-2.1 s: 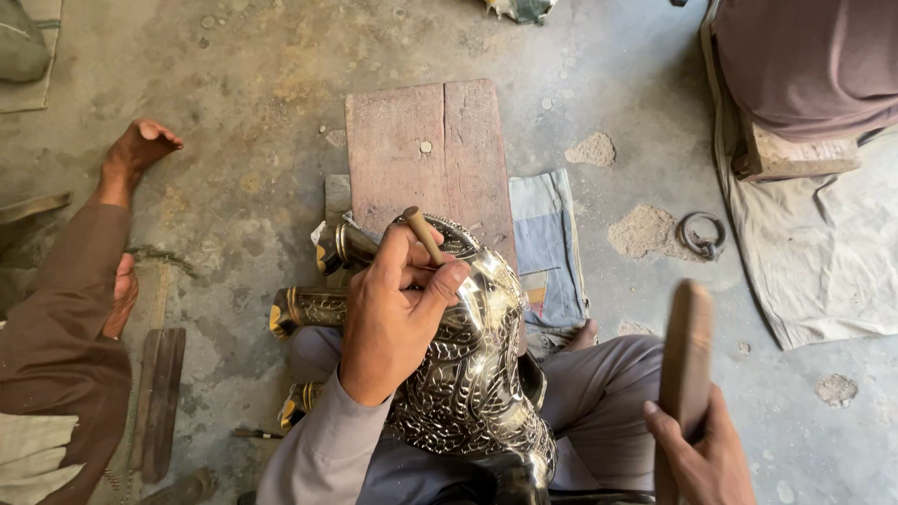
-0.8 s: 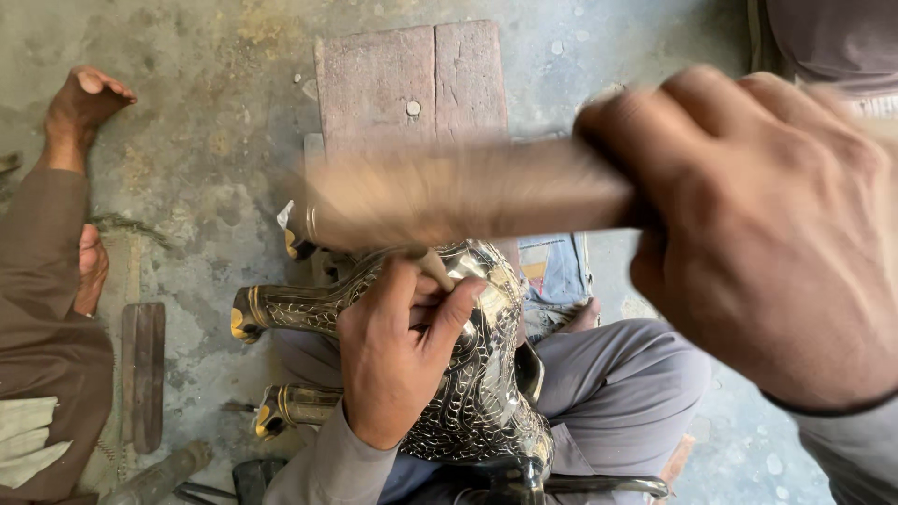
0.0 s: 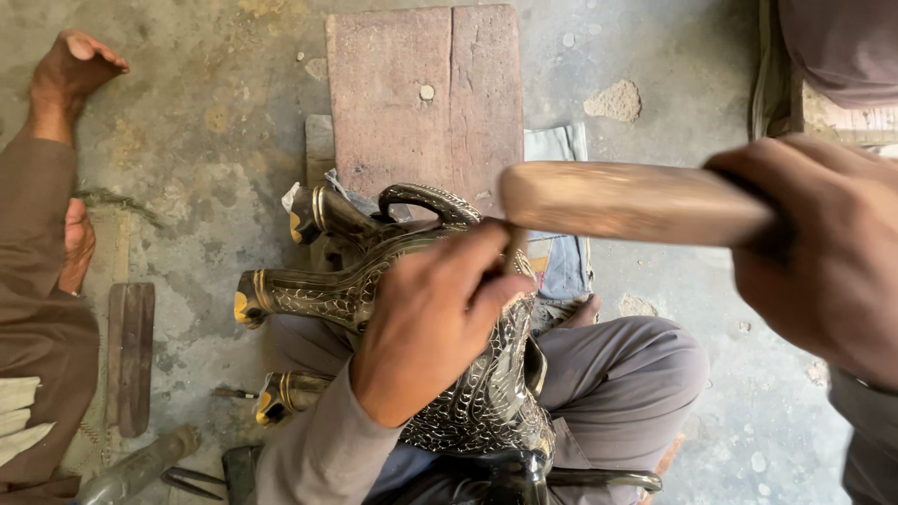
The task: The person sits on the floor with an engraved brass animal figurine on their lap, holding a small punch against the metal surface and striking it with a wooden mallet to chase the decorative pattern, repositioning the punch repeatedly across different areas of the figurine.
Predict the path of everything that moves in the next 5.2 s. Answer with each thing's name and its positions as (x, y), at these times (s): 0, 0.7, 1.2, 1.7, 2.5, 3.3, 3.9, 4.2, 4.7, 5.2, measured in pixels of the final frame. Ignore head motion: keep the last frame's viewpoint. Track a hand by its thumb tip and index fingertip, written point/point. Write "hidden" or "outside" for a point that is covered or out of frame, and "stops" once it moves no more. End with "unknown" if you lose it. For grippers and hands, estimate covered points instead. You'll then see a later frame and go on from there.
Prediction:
wooden mallet stick: (673, 206) (735, 79) (476, 109) (424, 141) (703, 268) (644, 188) (505, 73) (675, 136) (675, 137) (535, 204)
small metal punch: (512, 252) (458, 229) (408, 261) (412, 257) (533, 261) (492, 250) (435, 260) (483, 237) (480, 246) (454, 284)
left hand: (536, 280)/(505, 260) (481, 268)/(456, 219) (446, 276)/(414, 275) (449, 264)/(413, 271) (512, 281)/(544, 243) (506, 288)/(484, 243) (475, 275)/(433, 277) (509, 270)/(477, 244) (509, 272)/(475, 254) (478, 286)/(448, 281)
right hand: (737, 220)/(718, 166) (699, 185)/(683, 122) (580, 101)/(529, 67) (551, 109)/(468, 43) (731, 291)/(743, 250) (718, 201)/(701, 148) (650, 144)/(621, 58) (724, 204)/(708, 151) (715, 205)/(731, 142) (613, 178)/(602, 108)

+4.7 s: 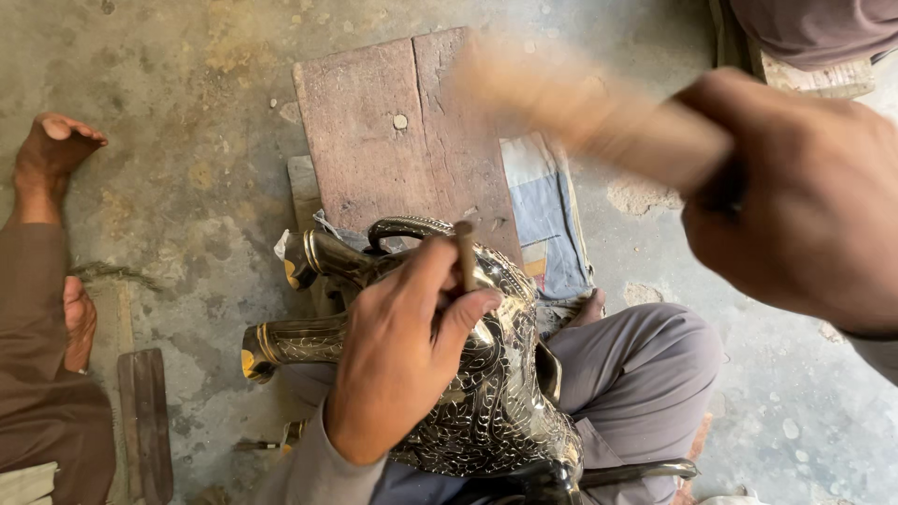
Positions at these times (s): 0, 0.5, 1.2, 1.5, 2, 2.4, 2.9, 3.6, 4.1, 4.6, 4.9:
wooden mallet stick: (638, 130) (509, 223) (679, 162) (694, 276) (726, 278) (758, 160) (523, 139) (588, 107) (654, 272) (642, 176) (581, 140)
small metal punch: (467, 267) (448, 307) (518, 250) (555, 273) (520, 247) (521, 255) (458, 292) (473, 275) (560, 271) (512, 266) (477, 311)
left hand: (500, 287)/(464, 275) (472, 305)/(442, 304) (524, 291)/(507, 252) (538, 307)/(538, 275) (533, 287)/(501, 249) (529, 297)/(505, 263) (496, 307)/(458, 308) (509, 292)/(471, 288) (550, 303)/(540, 281) (528, 303)/(493, 279) (509, 317)/(479, 316)
right hand: (689, 190)/(692, 128) (580, 186)/(555, 123) (691, 237)/(678, 190) (671, 309)/(679, 285) (655, 327)/(672, 296) (672, 246)/(695, 193) (633, 182)/(605, 137) (663, 176)/(653, 125) (653, 309)/(655, 265) (658, 230)/(656, 192) (655, 208)/(654, 144)

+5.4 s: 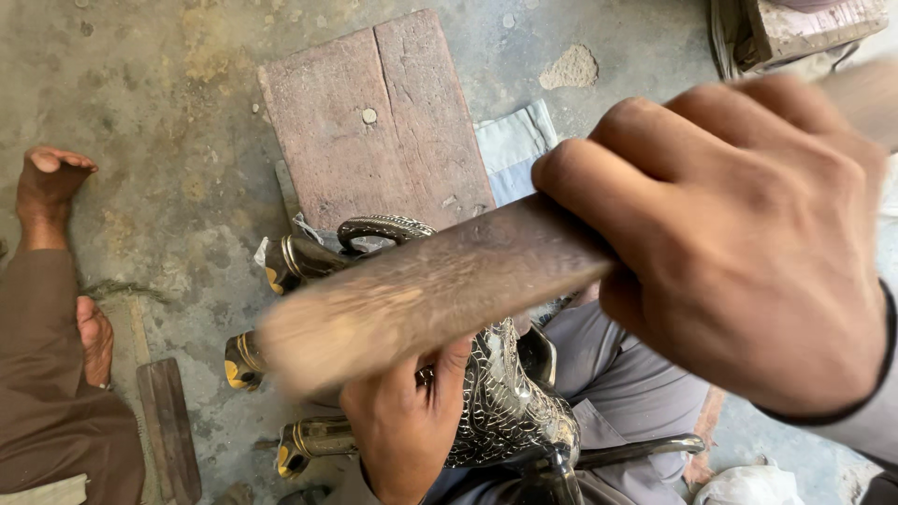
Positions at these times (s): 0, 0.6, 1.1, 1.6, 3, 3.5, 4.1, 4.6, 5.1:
wooden mallet stick: (533, 250) (651, 247) (728, 341) (634, 117) (540, 96) (336, 82) outside (600, 161) (663, 204)
small metal punch: (458, 302) (472, 297) (310, 320) (365, 274) (318, 234) (318, 244) (348, 228) (434, 228) (426, 218)
engraved brass animal figurine: (456, 365) (456, 365) (456, 365) (436, 363) (406, 362) (397, 352) stops
left hand: (466, 332)/(446, 324) (487, 316)/(470, 297) (347, 327)/(329, 309) (399, 291)/(373, 269) (348, 236)/(322, 245) (349, 242)/(331, 257) (375, 236)/(351, 238) (437, 263)/(431, 237) (426, 266)/(431, 235)
right hand: (572, 242)/(557, 167) (711, 284)/(710, 238) (688, 365)/(721, 357) (642, 252)/(651, 151) (581, 140)/(567, 75) (385, 22)/(350, 13) (547, 53)/(500, 9) (640, 175)/(628, 119) (630, 224)/(658, 173)

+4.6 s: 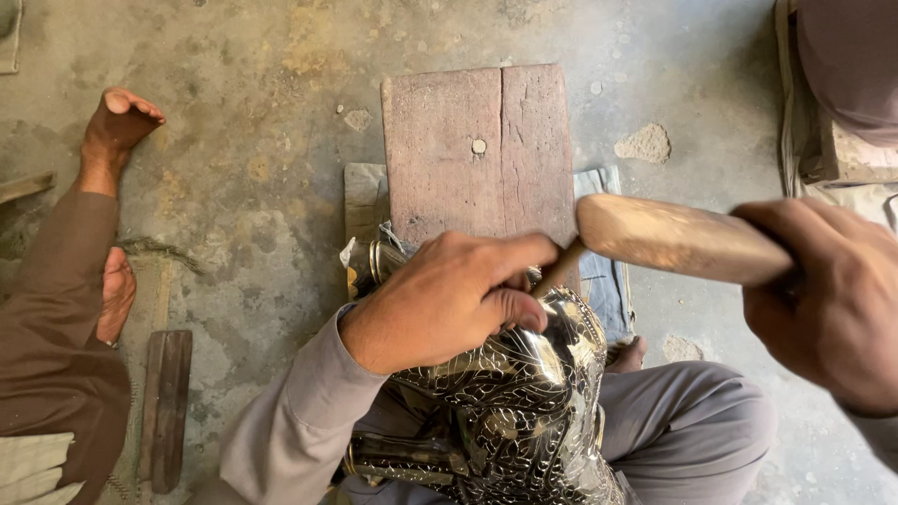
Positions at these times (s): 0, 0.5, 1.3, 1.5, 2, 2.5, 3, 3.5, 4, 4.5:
wooden mallet stick: (709, 245) (776, 302) (693, 150) (631, 110) (568, 110) (598, 104) (535, 98) (519, 113) (501, 121) (624, 139)
small metal punch: (554, 274) (562, 265) (532, 249) (493, 247) (464, 263) (473, 263) (447, 290) (448, 294) (461, 297) (495, 304)
left hand: (553, 309)/(546, 281) (553, 311)/(561, 282) (543, 284)/(535, 252) (515, 277)/(489, 264) (495, 278)/(469, 272) (503, 281)/(483, 283) (485, 297)/(464, 310) (489, 298)/(469, 304) (498, 303)/(474, 312) (520, 312)/(498, 316)
right hand: (748, 268)/(749, 214) (736, 312)/(776, 271) (671, 221)/(668, 166) (657, 165)/(637, 123) (641, 109)/(585, 87) (625, 88)/(598, 73) (533, 74)/(518, 80) (555, 81)/(529, 90) (519, 81)/(496, 90) (708, 147)/(680, 97)

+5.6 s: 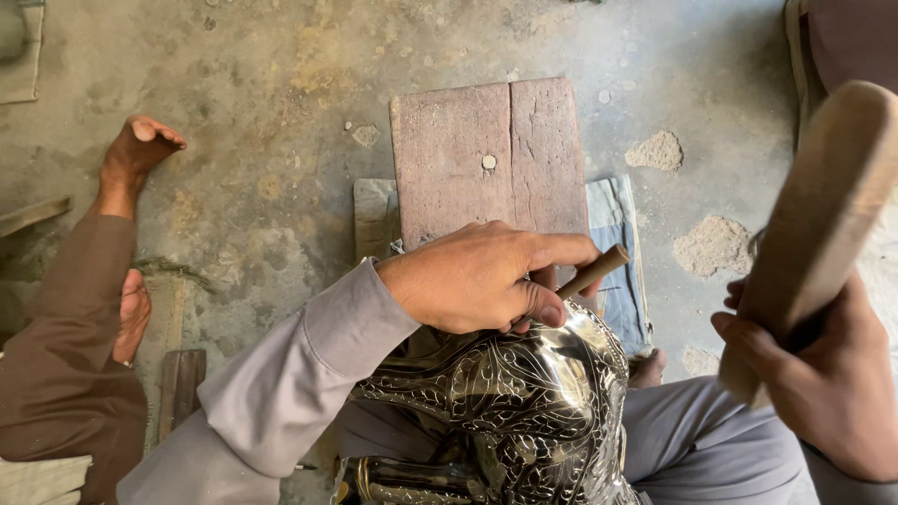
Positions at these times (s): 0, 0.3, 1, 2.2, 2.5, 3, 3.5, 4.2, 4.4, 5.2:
wooden mallet stick: (803, 245) (697, 237) (649, 147) (779, 309) (713, 265) (702, 220) (650, 157) (752, 259) (788, 292) (813, 343)
small metal punch: (581, 281) (552, 264) (513, 261) (596, 296) (585, 280) (522, 259) (518, 264) (581, 287) (576, 277) (520, 250)
left hand: (568, 318)/(595, 286) (551, 299)/(547, 274) (535, 284)/(517, 266) (582, 330)/(605, 305) (573, 317)/(569, 293) (541, 279)/(520, 263) (540, 281)/(515, 273) (568, 323)/(562, 300) (574, 314)/(564, 288) (543, 290)/(530, 269)
right hand: (730, 320)/(773, 268) (726, 277)/(717, 216) (719, 213)/(671, 157) (703, 354)/(731, 317) (701, 327)/(717, 276) (709, 282)/(725, 224) (701, 220)/(665, 164) (713, 339)/(730, 292) (732, 340)/(759, 301) (737, 376)/(787, 343)

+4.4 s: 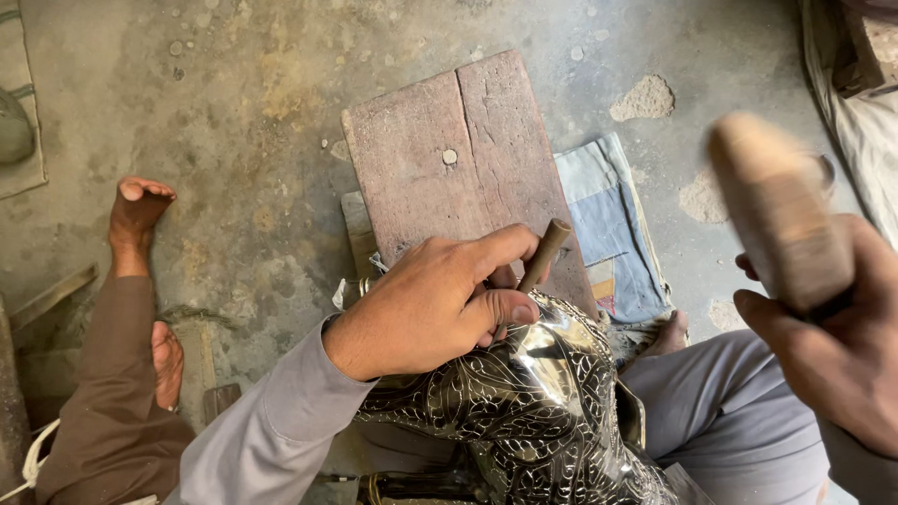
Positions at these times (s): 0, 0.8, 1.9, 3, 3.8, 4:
wooden mallet stick: (789, 231) (821, 285) (453, 69) (604, 110) (781, 245) (833, 307)
small metal punch: (537, 264) (464, 251) (430, 286) (480, 259) (585, 298) (600, 329)
left hand: (539, 304)/(529, 277) (495, 289)/(480, 268) (469, 288)/(449, 290) (506, 279)/(492, 273) (556, 325)/(587, 305) (551, 331)/(589, 337)
right hand: (735, 294)/(758, 247) (741, 333)/(793, 289) (510, 69)/(479, 66) (696, 120)/(633, 76) (711, 306)/(730, 260) (734, 332)/(768, 288)

